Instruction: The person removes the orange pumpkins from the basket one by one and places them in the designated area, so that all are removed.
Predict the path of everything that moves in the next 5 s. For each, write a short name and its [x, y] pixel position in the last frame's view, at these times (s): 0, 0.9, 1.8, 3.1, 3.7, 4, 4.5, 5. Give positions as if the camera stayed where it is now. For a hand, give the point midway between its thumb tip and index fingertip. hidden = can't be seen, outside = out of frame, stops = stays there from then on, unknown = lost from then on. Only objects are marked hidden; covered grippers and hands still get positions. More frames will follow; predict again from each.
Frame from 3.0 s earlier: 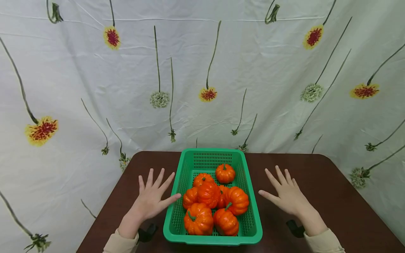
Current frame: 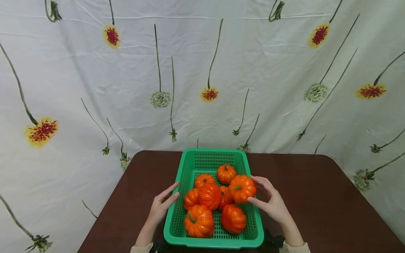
small orange pumpkin: [242, 189] [260, 174] [267, 178] [263, 179] stops
right hand: [241, 187] [260, 177] [265, 180] [260, 182] [265, 180] [263, 176] [261, 174] [254, 178]

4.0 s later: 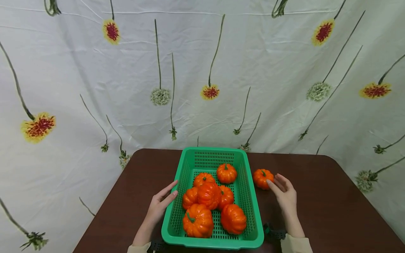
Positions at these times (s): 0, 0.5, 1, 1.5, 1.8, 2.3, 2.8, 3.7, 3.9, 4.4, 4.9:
right hand: [264, 176] [261, 173] [255, 178] [241, 191] [235, 198] [228, 207] [223, 209] [221, 214] [222, 216] [222, 219] [223, 215]

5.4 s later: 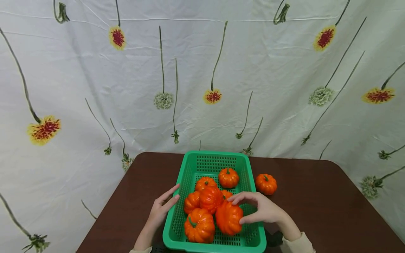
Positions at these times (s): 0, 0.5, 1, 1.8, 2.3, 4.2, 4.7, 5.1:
orange pumpkin with curved stem: [229, 218] [235, 208] [248, 196] [272, 182] [286, 179] [295, 196] [292, 194] [291, 191]
right hand: [229, 211] [237, 202] [249, 193] [276, 180] [285, 175] [283, 183] [284, 186] unknown

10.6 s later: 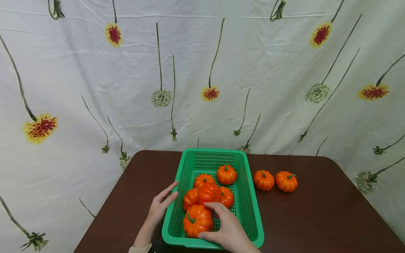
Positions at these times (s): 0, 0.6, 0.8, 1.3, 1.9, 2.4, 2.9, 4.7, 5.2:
large orange pumpkin: [198, 221] [201, 219] [205, 217] [225, 202] [255, 180] [273, 175] [294, 171] hidden hidden
right hand: [192, 218] [195, 216] [200, 215] [221, 201] [254, 181] [272, 175] [293, 172] unknown

